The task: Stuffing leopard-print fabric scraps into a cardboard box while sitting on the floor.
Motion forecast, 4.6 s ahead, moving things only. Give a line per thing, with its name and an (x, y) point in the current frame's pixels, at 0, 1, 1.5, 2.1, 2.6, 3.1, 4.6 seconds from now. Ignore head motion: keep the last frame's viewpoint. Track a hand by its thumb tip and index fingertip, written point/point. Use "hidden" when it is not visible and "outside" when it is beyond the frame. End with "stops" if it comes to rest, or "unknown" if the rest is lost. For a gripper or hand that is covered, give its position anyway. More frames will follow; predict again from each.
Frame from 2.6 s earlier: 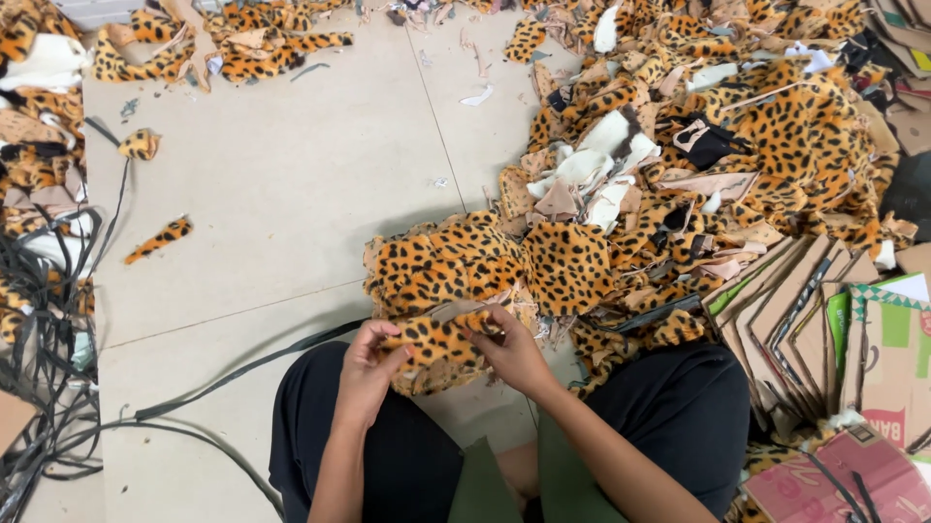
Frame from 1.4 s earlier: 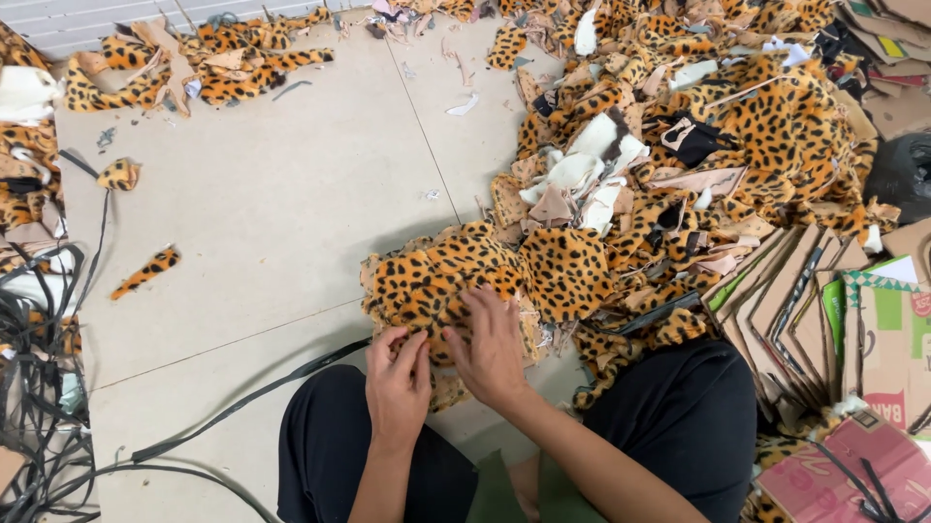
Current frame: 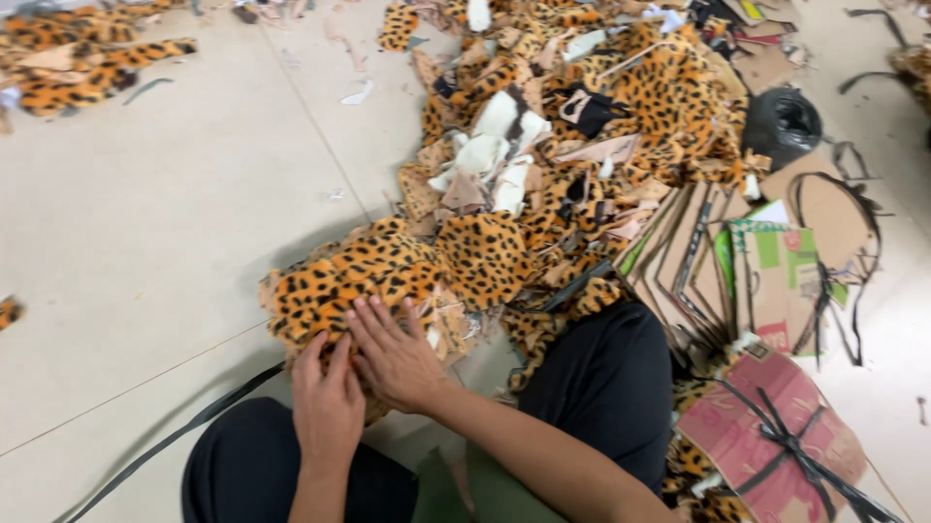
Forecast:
small leopard-print fabric scrap: hidden hidden (470, 271) (401, 358) (382, 371) (418, 393) (421, 311)
left hand: (348, 372)/(347, 340) (429, 356)/(431, 335) (479, 281)/(470, 292) (394, 365)/(389, 356) (384, 367)/(382, 362) (417, 418)/(406, 383) (412, 332)/(411, 336)
right hand: (357, 360)/(354, 311) (526, 227)/(535, 211) (484, 319)/(491, 289) (449, 373)/(432, 343) (425, 379)/(409, 352) (434, 389)/(423, 381) (445, 289)/(450, 288)

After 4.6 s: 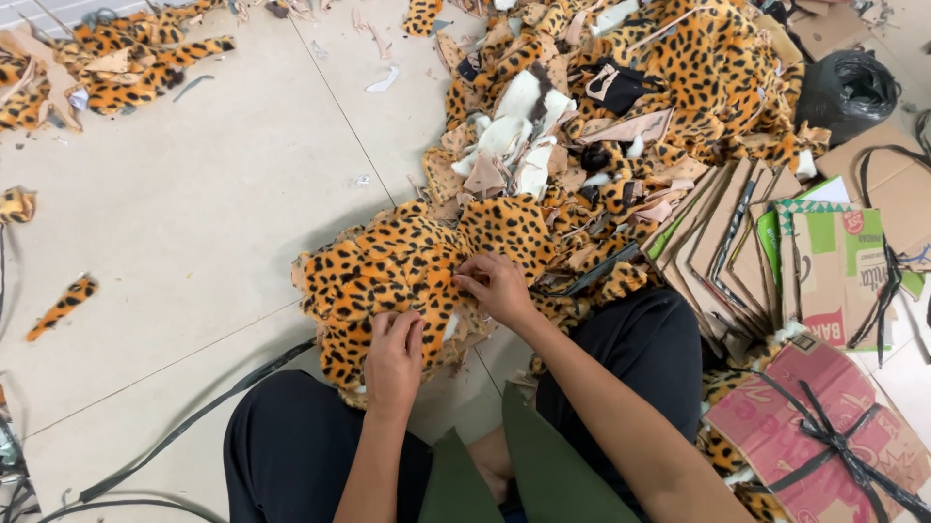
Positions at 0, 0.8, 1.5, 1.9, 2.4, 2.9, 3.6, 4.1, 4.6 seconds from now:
large rounded leopard-print fabric piece: (506, 234) (506, 234) (506, 234) (506, 234) (499, 230) (535, 206) stops
small leopard-print fabric scrap: hidden hidden hidden hidden hidden (564, 259) (535, 250) (465, 358) (363, 363)
left hand: (418, 319)/(418, 323) (403, 347)/(379, 332) (399, 327)/(381, 288) (389, 316)/(373, 288) (381, 312)/(372, 292) (457, 296)/(461, 288) (523, 261)/(523, 255) (451, 369)/(439, 350) (338, 374)/(331, 380)
right hand: (457, 277)/(462, 276) (446, 287)/(445, 251) (398, 306)/(387, 270) (400, 300)/(389, 259) (531, 228)/(537, 232) (590, 260)/(599, 246) (547, 257)/(549, 221) (481, 354)/(477, 349) (380, 359)/(388, 350)

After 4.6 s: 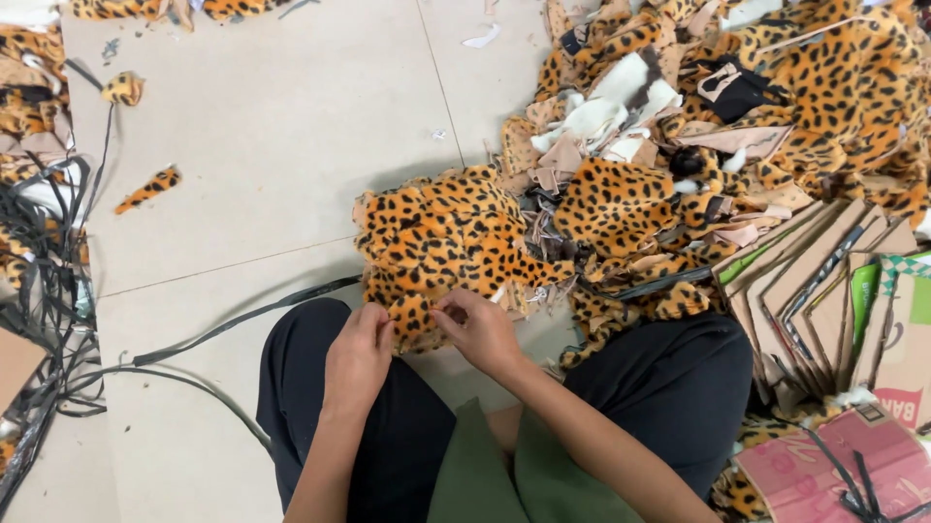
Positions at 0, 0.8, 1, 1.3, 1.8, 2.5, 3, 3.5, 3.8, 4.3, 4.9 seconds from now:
small leopard-print fabric scrap: (415, 317) (447, 303) hidden hidden hidden hidden hidden hidden hidden hidden hidden
small leopard-print fabric scrap: hidden hidden hidden hidden (616, 264) (584, 283) (598, 302) (590, 301) (599, 299) (581, 306) (521, 290)
left hand: (389, 321)/(382, 326) (417, 320)/(416, 304) (469, 309)/(468, 298) (561, 294)/(566, 293) (598, 311)/(581, 300) (567, 297)/(562, 297) (588, 299)/(580, 302) (569, 286)/(562, 282) (590, 299)/(577, 296) (560, 303)/(559, 289) (515, 298)/(496, 277)
right hand: (431, 317)/(440, 310) (501, 290)/(493, 273) (606, 270)/(601, 255) (641, 268)/(633, 251) (648, 251)/(645, 236) (587, 289)/(581, 273) (616, 267)/(588, 252) (585, 293)/(585, 283) (612, 271)/(602, 280) (583, 304)/(580, 302) (538, 296)/(542, 286)

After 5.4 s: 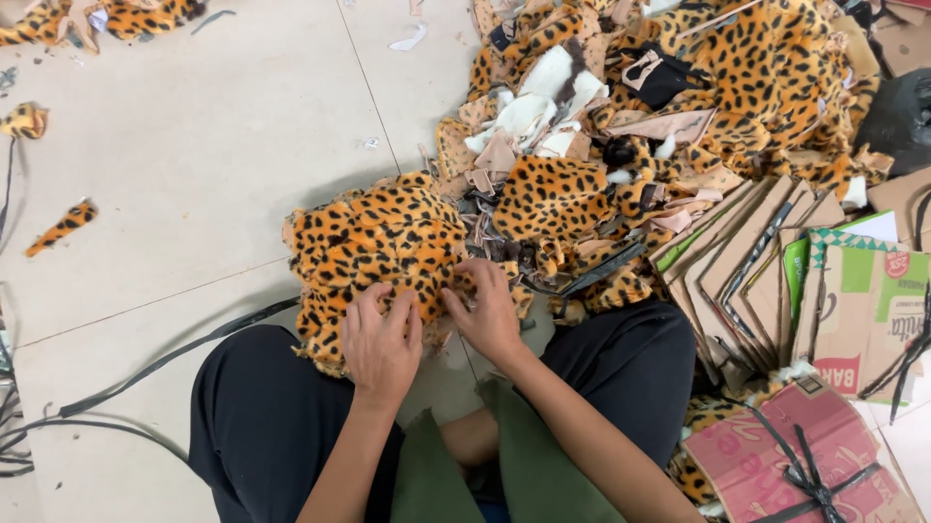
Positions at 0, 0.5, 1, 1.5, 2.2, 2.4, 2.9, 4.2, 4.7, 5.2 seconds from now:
green printed cardboard sheet: (867, 317) (867, 317) (867, 317) (867, 317) (867, 317) (867, 317) (906, 305) (793, 263) (673, 205) (382, 278)
left hand: (414, 304)/(411, 294) (366, 274)/(359, 251) (370, 277)/(367, 246) (371, 280)/(363, 253) (476, 303)/(481, 286) (615, 332)/(625, 318) (749, 313)/(761, 305) (736, 262)/(710, 232) (589, 222)/(586, 199) (313, 304)/(300, 291)
right hand: (445, 291)/(458, 269) (389, 274)/(383, 234) (376, 269)/(366, 234) (383, 260)/(379, 223) (522, 316)/(522, 294) (658, 356)/(661, 335) (813, 339)/(871, 322) (824, 328)/(853, 300) (745, 232)/(790, 195) (450, 276)/(469, 224)

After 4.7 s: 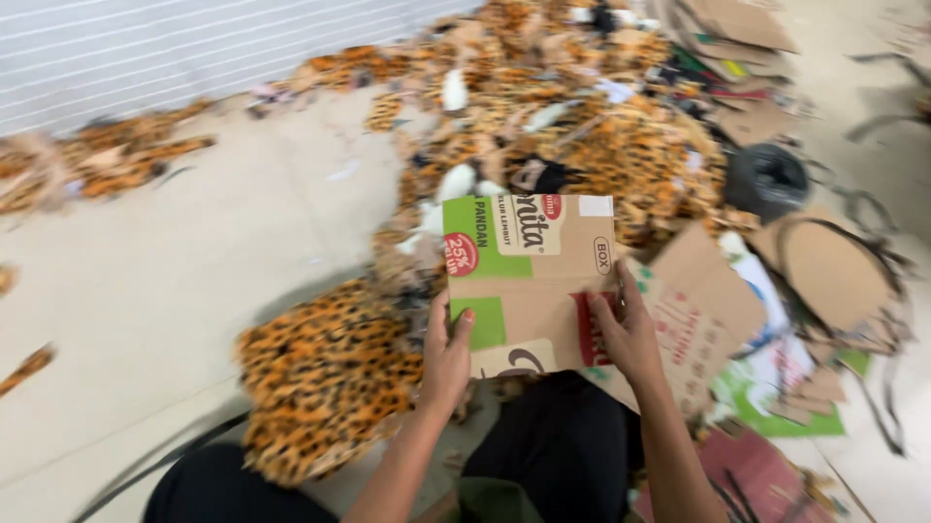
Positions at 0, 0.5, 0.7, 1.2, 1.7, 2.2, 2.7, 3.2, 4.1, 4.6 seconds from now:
green printed cardboard sheet: (529, 285) (295, 387) (292, 390) (291, 395) (286, 394) (293, 382) (290, 370) (301, 383) stops
large rounded leopard-print fabric piece: (461, 288) (461, 288) (461, 288) (461, 288) (461, 288) (461, 288) (461, 288) (461, 288) (480, 337) (465, 374)
left hand: (463, 308)/(461, 290) (230, 424)/(219, 413) (238, 415)/(218, 407) (220, 415)/(210, 399) (210, 424)/(200, 387) (281, 443)/(235, 389) (292, 436)/(237, 381) (381, 361)/(387, 346) (459, 396)/(461, 399) (439, 368)/(433, 369)
right hand: (588, 298)/(618, 263) (358, 374)/(373, 325) (352, 373)/(373, 328) (241, 396)/(252, 353) (249, 399)/(255, 356) (250, 394)/(260, 350) (300, 373)/(298, 332) (470, 338)/(477, 315) (534, 308)/(483, 307) (478, 325)/(452, 325)

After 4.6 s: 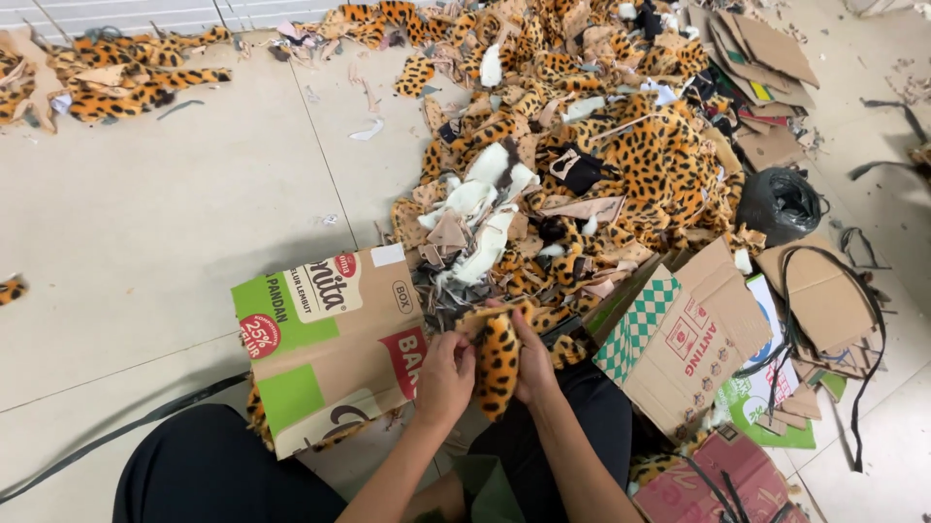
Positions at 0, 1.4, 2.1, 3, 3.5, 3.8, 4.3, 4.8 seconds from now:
large rounded leopard-print fabric piece: (498, 357) (336, 401) (319, 396) (307, 351) (296, 321) (292, 323) (298, 310) (301, 318)
dark fabric strip: hidden hidden hidden (309, 431) (284, 397) (284, 397) (288, 382) (380, 316)
left hand: (471, 349)/(465, 349) (303, 398)/(311, 395) (301, 408)/(295, 385) (240, 370)/(245, 367) (228, 325)/(231, 310) (222, 323)/(221, 312) (277, 345)/(285, 329) (277, 342)/(282, 327)
right hand: (518, 310)/(490, 307) (339, 436)/(329, 415) (338, 399)/(326, 403) (366, 332)/(354, 325) (347, 315)/(345, 287) (345, 315)/(353, 284) (284, 400)/(289, 369) (390, 333)/(390, 315)

